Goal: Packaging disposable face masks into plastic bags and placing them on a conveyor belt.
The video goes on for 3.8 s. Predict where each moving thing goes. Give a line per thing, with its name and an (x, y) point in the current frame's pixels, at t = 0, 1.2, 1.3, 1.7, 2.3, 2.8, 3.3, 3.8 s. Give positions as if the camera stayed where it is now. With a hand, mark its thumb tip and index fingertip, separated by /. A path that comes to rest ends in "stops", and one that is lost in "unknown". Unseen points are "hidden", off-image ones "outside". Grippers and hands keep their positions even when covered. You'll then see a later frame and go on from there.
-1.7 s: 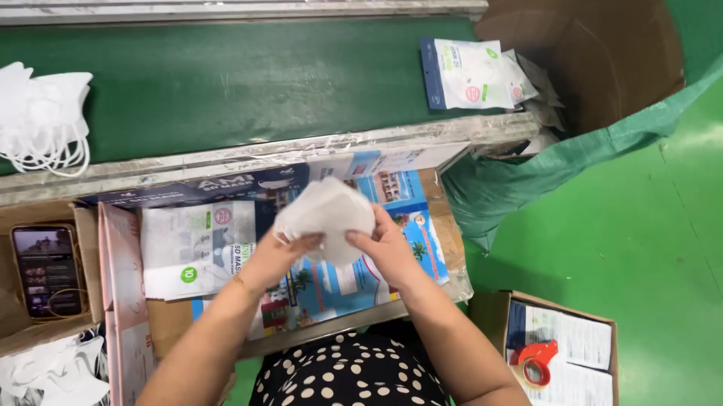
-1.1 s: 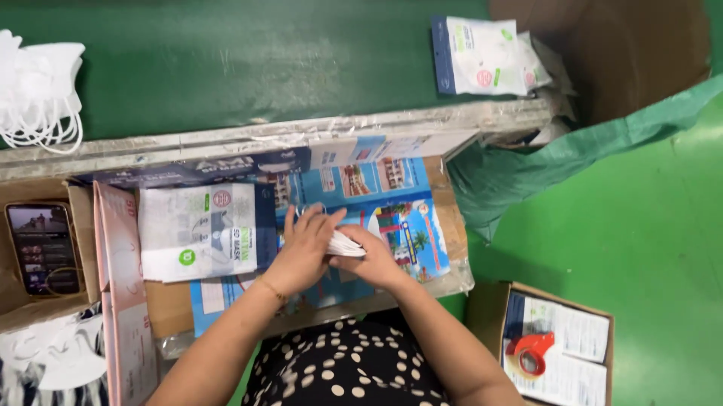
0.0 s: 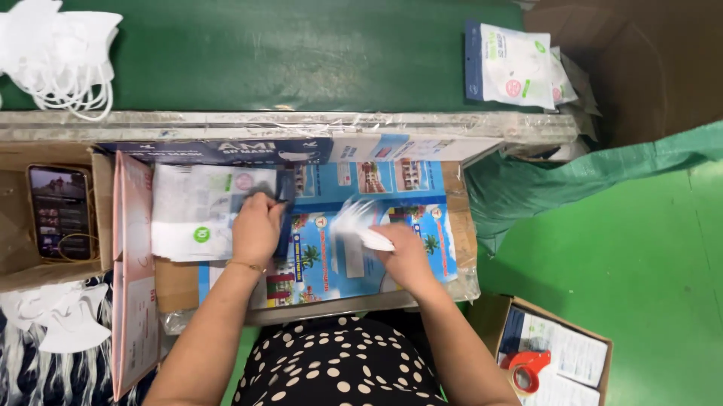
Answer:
stack of white face masks: (361, 228) (358, 233) (352, 243) hidden hidden hidden hidden hidden
stack of white face masks: (70, 51) (70, 51) (70, 51) (70, 51) (70, 51) (70, 51) (198, 35) (351, 235)
white and navy plastic mask bag: (232, 211) (319, 241) (317, 244) (328, 231) (329, 265) (346, 205) (529, 34) (529, 34)
left hand: (283, 205)/(273, 208) (336, 217)/(331, 215) (338, 223)/(336, 225) (318, 198)/(312, 199) (336, 242)/(329, 238) (301, 186)/(300, 176) (207, 69)/(198, 39) (330, 256)/(324, 187)
right hand: (367, 252)/(367, 240) (353, 247)/(346, 239) (346, 258)/(338, 242) (343, 258)/(355, 231) (346, 245)/(345, 239) (396, 213)/(397, 222) (392, 221)/(386, 208) (355, 244)/(368, 207)

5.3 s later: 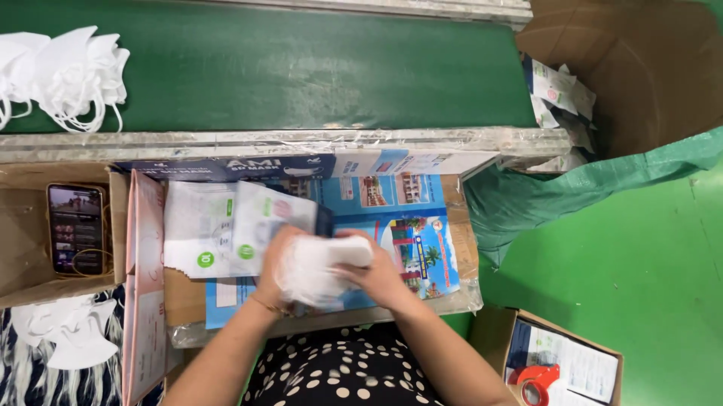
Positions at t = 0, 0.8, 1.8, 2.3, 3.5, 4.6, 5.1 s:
stack of white face masks: (322, 265) (347, 263) hidden hidden hidden hidden hidden
stack of white face masks: (79, 73) (79, 73) (79, 73) (107, 62) (352, 245) (318, 259) (358, 241)
white and navy plastic mask bag: (277, 226) (332, 272) (319, 276) (450, 62) stops
white and navy plastic mask bag: (203, 229) (203, 229) (203, 229) (203, 229) (203, 229) (283, 222) (299, 232)
left hand: (310, 240)/(306, 239) (338, 247)/(339, 242) (316, 248)/(314, 241) (166, 102)/(112, 51) (335, 261)/(347, 220) (323, 250)/(313, 244) (341, 252)/(332, 252)
right hand: (335, 272)/(337, 252) (343, 279)/(342, 258) (358, 259)/(362, 258) (370, 246)/(369, 231) (353, 260)/(351, 244) (329, 262)/(339, 243) (354, 251)/(354, 240)

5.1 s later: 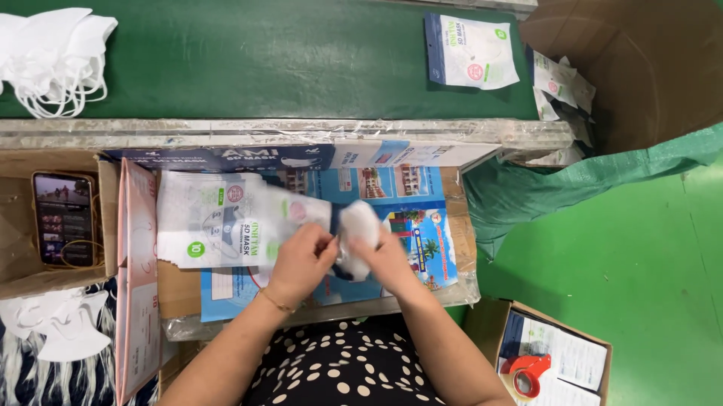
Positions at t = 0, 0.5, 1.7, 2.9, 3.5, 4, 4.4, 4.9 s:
stack of white face masks: (357, 237) (341, 252) hidden hidden hidden hidden hidden hidden
stack of white face masks: (62, 54) (62, 54) (62, 54) (99, 27) (348, 230) (357, 248) (488, 278) (389, 230)
white and navy plastic mask bag: (296, 228) (308, 280) (318, 271) (516, 42) (516, 42) hidden hidden hidden
white and navy plastic mask bag: (206, 220) (206, 220) (206, 220) (206, 220) (206, 220) (206, 220) (214, 222) (221, 222)
left hand: (338, 246)/(328, 246) (328, 231)/(324, 231) (323, 251)/(320, 242) (106, 64)/(104, 64) (337, 259)/(329, 192) (345, 258)/(361, 216) (277, 243)/(273, 219) (283, 221)/(274, 224)
right hand: (351, 244)/(350, 233) (337, 275)/(333, 259) (344, 255)/(342, 240) (367, 240)/(364, 235) (356, 246)/(381, 198) (343, 262)/(355, 223) (411, 240)/(404, 233) (400, 227)/(405, 224)

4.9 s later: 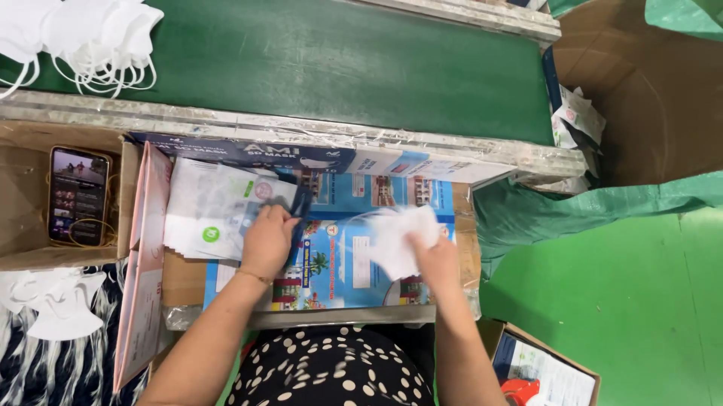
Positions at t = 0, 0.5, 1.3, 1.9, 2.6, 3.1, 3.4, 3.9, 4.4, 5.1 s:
stack of white face masks: (401, 239) (342, 254) (356, 249) hidden hidden hidden hidden hidden hidden hidden
stack of white face masks: (104, 34) (104, 34) (104, 34) (104, 34) (104, 34) (104, 34) (113, 22) (226, 53) (361, 234) (363, 252)
white and navy plastic mask bag: (239, 212) (299, 211) (319, 261) (321, 250) (332, 276) (347, 250) (532, 51) stops
left hand: (296, 219)/(286, 221) (331, 249)/(328, 244) (339, 231)/(337, 221) (323, 213)/(318, 219) (336, 254)/(333, 246) (313, 211)/(310, 205) (193, 81)/(130, 18) (223, 88)/(221, 73) (343, 259)/(328, 192) (348, 262)/(366, 225)
right hand: (410, 238)/(414, 235) (347, 255)/(353, 242) (353, 275)/(344, 264) (347, 274)/(345, 253) (356, 272)/(363, 242) (396, 240)/(395, 238) (407, 219)/(403, 208) (373, 242)/(370, 232) (369, 250)/(387, 218) (350, 271)/(357, 243)

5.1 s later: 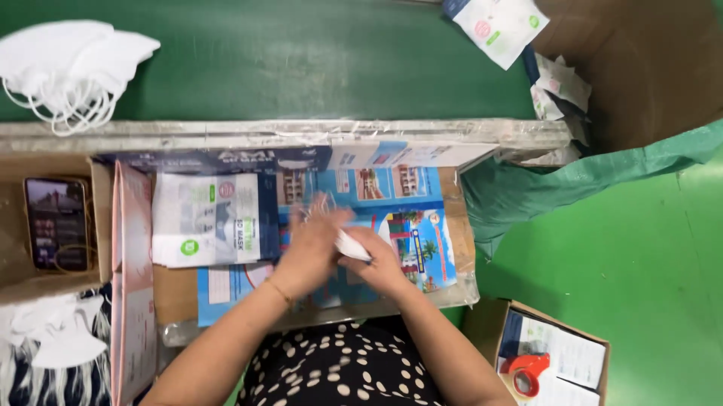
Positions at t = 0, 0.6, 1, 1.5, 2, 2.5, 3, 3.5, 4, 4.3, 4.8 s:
stack of white face masks: (348, 242) (399, 239) (367, 237) (333, 241) (357, 232) hidden hidden hidden hidden hidden hidden
stack of white face masks: (81, 62) (81, 62) (81, 62) (81, 62) (81, 62) (81, 62) (81, 62) (81, 62) (84, 33) (184, 62) (345, 235)
white and navy plastic mask bag: (215, 218) (232, 219) (236, 208) (283, 208) (299, 233) (315, 269) (306, 287) (313, 243) (515, 18) stops
left hand: (337, 254)/(350, 215) (285, 238)/(280, 215) (284, 210)/(275, 211) (322, 243)/(317, 223) (337, 240)/(332, 240) (325, 228)/(326, 229) (322, 241)/(322, 234) (286, 205)/(284, 194) (77, 64)/(48, 25) (202, 110)/(195, 107) (329, 261)/(318, 187)
right hand: (340, 262)/(345, 233) (410, 220)/(403, 222) (377, 248)/(375, 237) (339, 243)/(339, 234) (347, 252)/(340, 245) (345, 275)/(332, 264) (343, 264)/(344, 246) (388, 226)/(387, 221) (368, 234)/(367, 229) (362, 234)/(358, 216) (357, 252)/(361, 225)

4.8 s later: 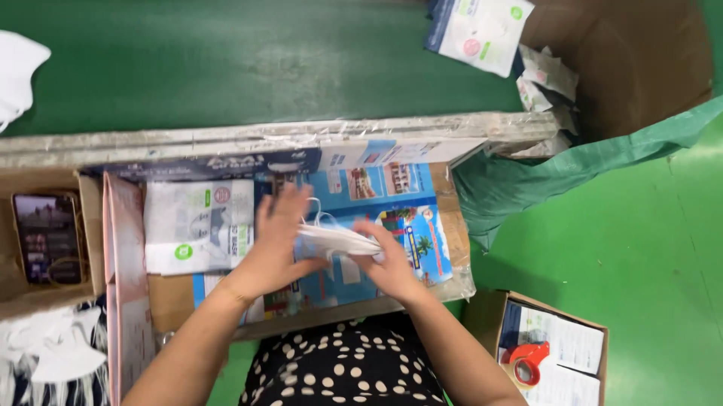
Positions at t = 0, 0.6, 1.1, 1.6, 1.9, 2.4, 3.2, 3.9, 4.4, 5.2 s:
stack of white face masks: (337, 240) (354, 251) (349, 249) (480, 259) (343, 259) (354, 237) (329, 252) hidden hidden hidden
stack of white face masks: (17, 70) (17, 70) (17, 70) (17, 70) (17, 70) (17, 70) (17, 70) (17, 70) (17, 70) (53, 65)
white and navy plastic mask bag: (203, 227) (203, 227) (203, 227) (212, 225) (234, 231) (297, 217) (297, 261) (300, 280) (414, 79) (414, 79)
left hand: (323, 266)/(308, 194) (343, 259)/(357, 224) (298, 246)/(306, 221) (276, 239)/(268, 223) (282, 227)/(271, 232) (317, 250)/(311, 248) (296, 219)/(296, 222) (317, 262)/(318, 252) (174, 130)/(134, 92) (61, 94)/(50, 82)
right hand: (352, 256)/(353, 229) (343, 261)/(346, 241) (355, 263)/(355, 247) (392, 235)/(395, 225) (360, 264)/(360, 252) (351, 235)/(351, 228) (326, 294)/(326, 244) (336, 262)/(335, 258) (404, 191)/(397, 181) (356, 238)/(356, 232)

